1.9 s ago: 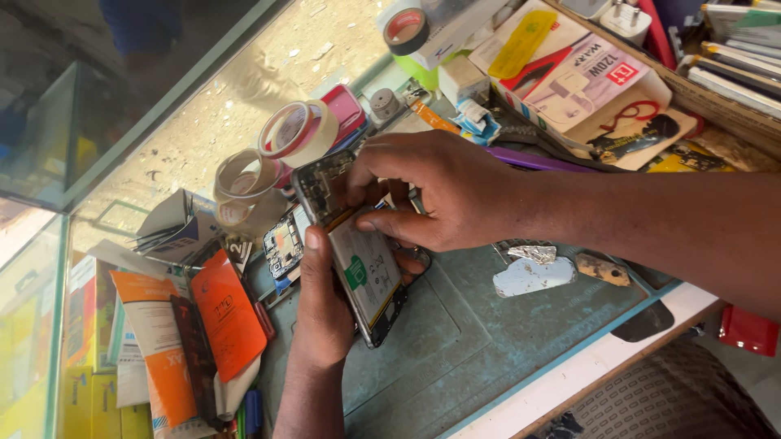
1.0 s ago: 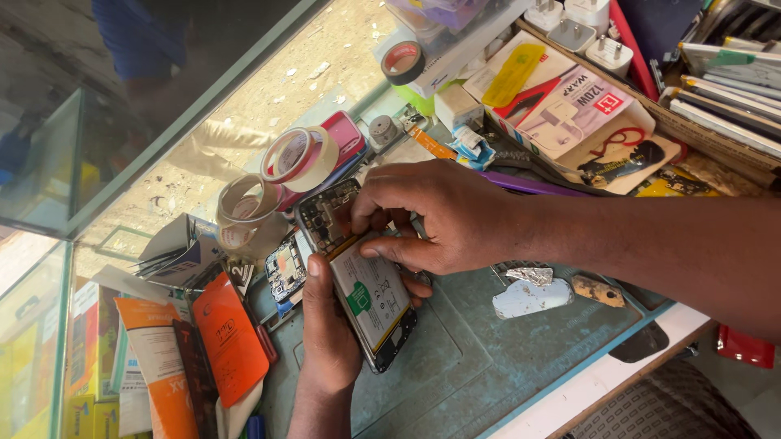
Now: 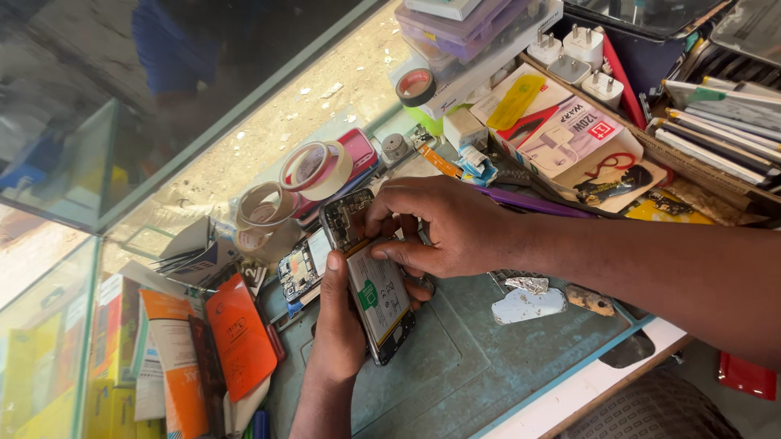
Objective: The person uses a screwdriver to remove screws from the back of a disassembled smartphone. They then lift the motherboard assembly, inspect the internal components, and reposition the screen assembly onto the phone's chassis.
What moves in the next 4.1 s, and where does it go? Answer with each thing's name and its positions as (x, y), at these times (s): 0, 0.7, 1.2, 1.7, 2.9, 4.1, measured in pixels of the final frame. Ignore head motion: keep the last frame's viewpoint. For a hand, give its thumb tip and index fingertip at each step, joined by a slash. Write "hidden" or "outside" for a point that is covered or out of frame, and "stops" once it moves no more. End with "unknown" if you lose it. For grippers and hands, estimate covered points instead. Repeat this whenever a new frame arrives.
opened smartphone with exposed battery and motherboard: (370, 276) (376, 281) (378, 288) (387, 289) stops
left hand: (328, 253)/(401, 244) (335, 255)/(408, 254) (289, 287)/(410, 240) (387, 268)/(421, 252) (412, 283)/(409, 258) (409, 287)/(404, 261)
right hand: (379, 260)/(376, 232) (388, 249)/(383, 234) (389, 255)/(381, 240) (399, 240)/(392, 240) (421, 221)/(456, 214) (418, 272)/(414, 256)

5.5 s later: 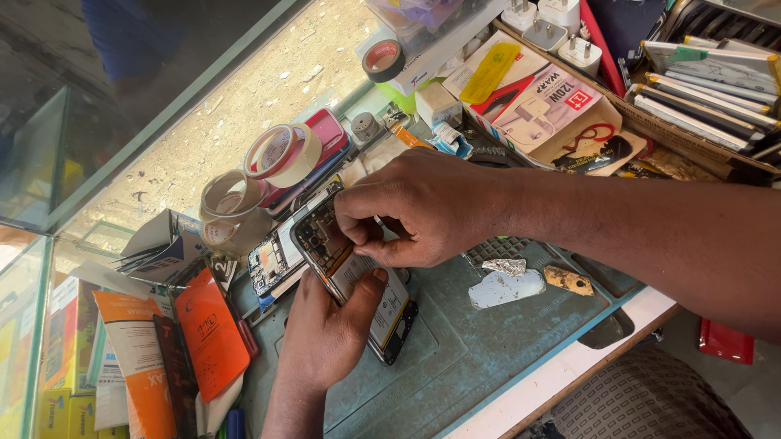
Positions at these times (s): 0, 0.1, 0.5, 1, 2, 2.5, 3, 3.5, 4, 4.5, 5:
left hand: (376, 278)/(376, 267) (376, 275)/(378, 266) (377, 278)/(381, 256) (374, 276)/(378, 248) (375, 282)/(379, 264) (378, 284)/(380, 269) (380, 285)/(388, 269) (378, 286)/(383, 268) (380, 278)/(376, 259) (355, 258)/(349, 239) (350, 255)/(347, 239)
right hand: (372, 260)/(365, 239) (367, 263)/(363, 242) (364, 260)/(362, 241) (362, 250)/(356, 236) (364, 254)/(354, 241) (364, 254)/(355, 238) (363, 254)/(355, 240) (363, 253)/(359, 236) (360, 237)/(370, 210) (344, 207)/(347, 200) (341, 213)/(366, 211)

